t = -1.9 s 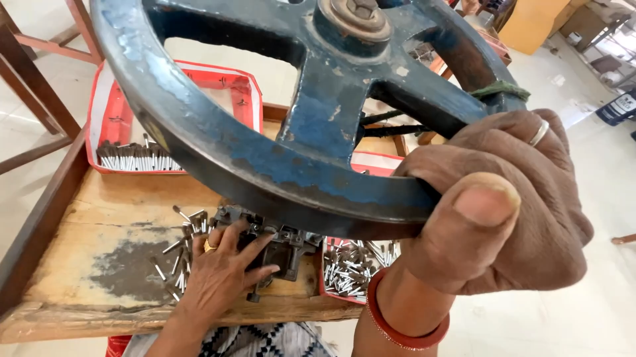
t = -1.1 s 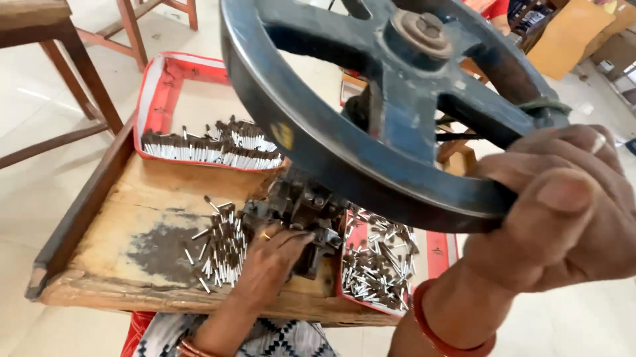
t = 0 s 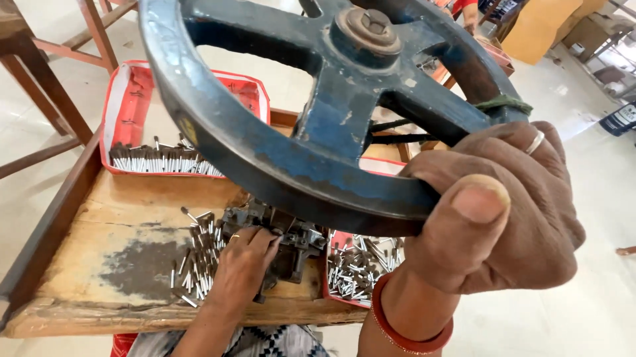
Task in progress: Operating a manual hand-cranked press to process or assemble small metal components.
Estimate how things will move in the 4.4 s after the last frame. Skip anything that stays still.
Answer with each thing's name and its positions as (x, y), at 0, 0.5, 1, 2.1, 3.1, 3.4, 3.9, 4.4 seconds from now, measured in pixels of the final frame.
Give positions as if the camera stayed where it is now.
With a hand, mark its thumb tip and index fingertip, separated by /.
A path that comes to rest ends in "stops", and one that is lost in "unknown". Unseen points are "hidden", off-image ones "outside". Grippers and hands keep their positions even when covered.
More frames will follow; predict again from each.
blue spoked press handwheel: (363, 58) (370, 52) (303, 58) (352, 63) (366, 55) (353, 59) (359, 56) (339, 52)
small metal pin with dark head: hidden hidden hidden hidden (279, 234) (277, 235) (294, 238) hidden
left hand: (277, 243)/(270, 236) (284, 270)/(278, 234) (280, 257)/(279, 229) (141, 278)/(136, 275) (282, 270)/(276, 230) (276, 265)/(275, 238) (281, 257)/(291, 240) (135, 266)/(128, 268)
right hand: (485, 179)/(422, 163) (494, 186)/(428, 162) (122, 71)/(226, 179) (429, 169)/(424, 159) (500, 184)/(423, 159) (405, 154)/(375, 189) (554, 173)/(471, 169) (560, 174)/(469, 159)

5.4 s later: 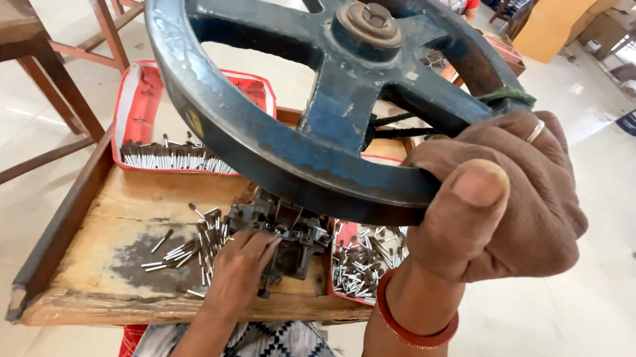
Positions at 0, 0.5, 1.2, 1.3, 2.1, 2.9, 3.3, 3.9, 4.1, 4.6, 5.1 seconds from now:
blue spoked press handwheel: (364, 50) (385, 57) (344, 66) (360, 64) (360, 56) (378, 59) (365, 61) (361, 58) (359, 64) (359, 68) (356, 82)
small metal pin with dark head: (277, 236) (289, 231) (290, 237) (301, 242) hidden hidden hidden hidden hidden hidden hidden
left hand: (275, 243)/(272, 235) (293, 269)/(283, 232) (281, 255)/(285, 232) (291, 262)/(305, 243) (199, 249)/(190, 244) (292, 255)/(277, 226) (283, 278)/(282, 237) (289, 274)/(285, 236) (285, 268)/(285, 238) (287, 252)/(288, 242) (272, 288)/(272, 274)
right hand: (492, 162)/(426, 150) (499, 167)/(435, 156) (404, 162)/(388, 164) (521, 191)/(450, 175) (501, 193)/(435, 162) (501, 168)/(436, 154) (498, 175)/(432, 161) (481, 165)/(433, 171) (375, 147)/(365, 169) (516, 183)/(440, 184) (496, 182)/(429, 166)

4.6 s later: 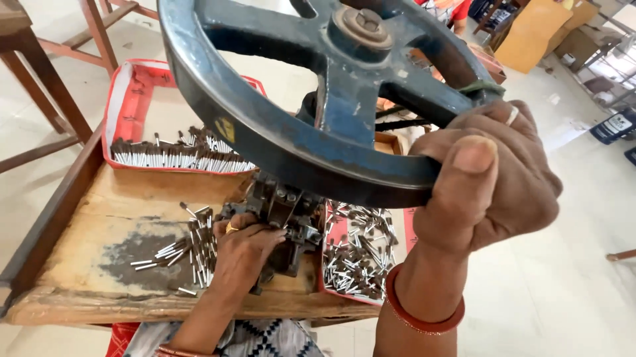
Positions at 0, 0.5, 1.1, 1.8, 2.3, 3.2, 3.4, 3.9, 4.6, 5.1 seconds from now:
blue spoked press handwheel: (357, 50) (355, 61) (347, 57) (379, 52) (368, 48) (364, 44) (347, 54) (357, 65) (355, 65) (365, 56)
left hand: (279, 239)/(281, 231) (266, 274)/(266, 260) (125, 266)/(127, 265) (225, 255)/(220, 241) (285, 234)/(274, 220) (278, 247)/(278, 224) (283, 244)/(278, 225) (313, 267)/(317, 250) (176, 246)/(176, 236) (281, 232)/(276, 228)
right hand: (489, 142)/(426, 156) (473, 142)/(416, 140) (459, 134)/(414, 130) (466, 131)/(415, 132) (464, 140)/(413, 139) (380, 117)/(377, 167) (201, 70)/(269, 143) (466, 162)/(421, 159) (440, 162)/(402, 152) (490, 150)/(426, 153)

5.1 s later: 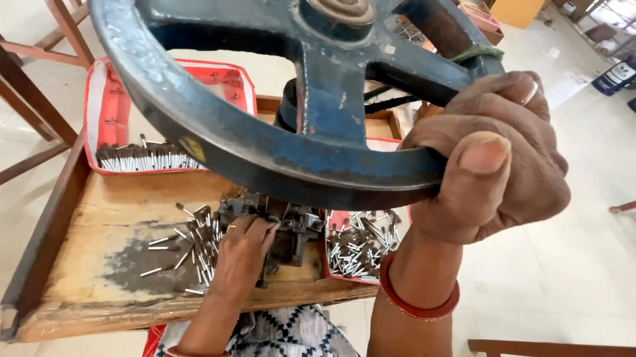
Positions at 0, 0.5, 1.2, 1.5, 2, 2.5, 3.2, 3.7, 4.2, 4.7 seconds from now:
small metal pin with dark head: (273, 225) (272, 220) (299, 227) hidden hidden hidden hidden hidden hidden hidden
small metal pin with dark head: hidden hidden hidden hidden (224, 233) (275, 220) (284, 223) hidden hidden hidden
small metal pin with dark head: hidden hidden hidden hidden (158, 251) (158, 251) (158, 251) (162, 258) (166, 264) (276, 221)
left hand: (274, 229)/(269, 225) (275, 256)/(270, 224) (289, 244)/(297, 226) (184, 236)/(182, 231) (221, 244)/(218, 236) (286, 249)/(270, 220) (280, 238)/(283, 220) (187, 244)/(185, 233) (187, 258)/(181, 249) (276, 232)/(269, 221)
right hand: (498, 144)/(419, 142) (497, 150)/(418, 145) (493, 162)/(439, 159) (466, 141)/(437, 147) (462, 149)/(412, 133) (480, 139)/(411, 140) (396, 142)/(372, 146) (459, 137)/(418, 133) (442, 156)/(425, 138) (461, 145)/(408, 142)

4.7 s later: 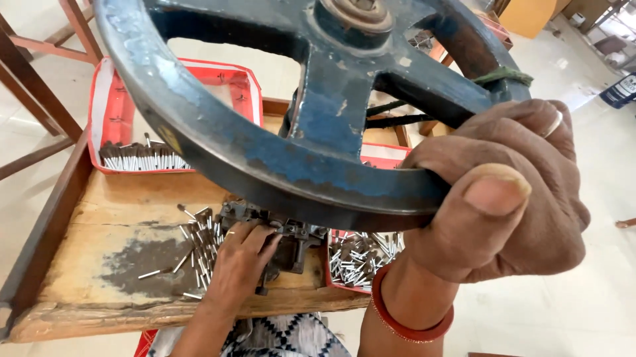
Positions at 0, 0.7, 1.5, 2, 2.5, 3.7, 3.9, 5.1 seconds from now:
blue spoked press handwheel: (349, 40) (356, 50) (345, 36) hidden hidden (352, 43) (350, 43) (321, 41)
small metal pin with dark head: (154, 273) (154, 273) (154, 273) (148, 267) (136, 283) (275, 230) (276, 230) hidden
left hand: (277, 239)/(270, 228) (280, 260)/(276, 232) (148, 276)/(144, 270) (163, 255)/(162, 246) (147, 281)/(138, 274) (277, 273)/(272, 231) (275, 269)/(273, 230) (187, 267)/(177, 268)
right hand: (489, 175)/(422, 161) (246, 107)/(305, 165) (446, 172)/(414, 161) unknown

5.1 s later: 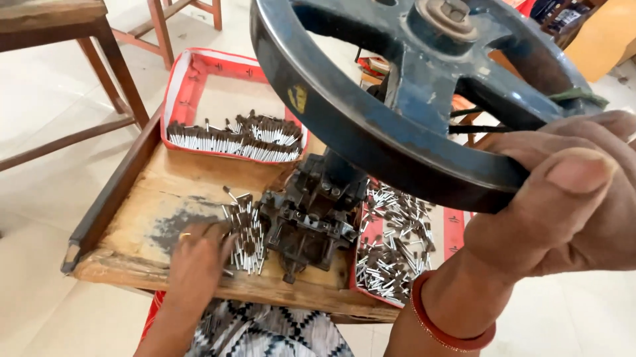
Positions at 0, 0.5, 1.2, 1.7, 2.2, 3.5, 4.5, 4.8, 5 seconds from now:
blue spoked press handwheel: (438, 44) (463, 44) (468, 50) (464, 53) (461, 52) (453, 55) (490, 70) (449, 80) (453, 70)
small metal pin with dark head: (225, 239) (304, 225) (317, 221) (320, 223) (319, 224) (379, 254) hidden hidden hidden
left hand: (238, 239)/(229, 239) (302, 231)/(298, 225) (319, 261)/(316, 220) (316, 255)/(319, 221) (317, 266)/(317, 226) (356, 275)/(370, 258) (334, 249)/(338, 236) (331, 278)/(333, 261) (231, 276)/(237, 260)
right hand: (531, 191)/(511, 158) (610, 166)/(514, 153) (598, 163)/(513, 159) (590, 160)/(517, 156) (590, 178)/(524, 165) (593, 152)/(504, 156) (568, 159)/(492, 147) (493, 172)/(433, 154) (490, 170)/(431, 153)

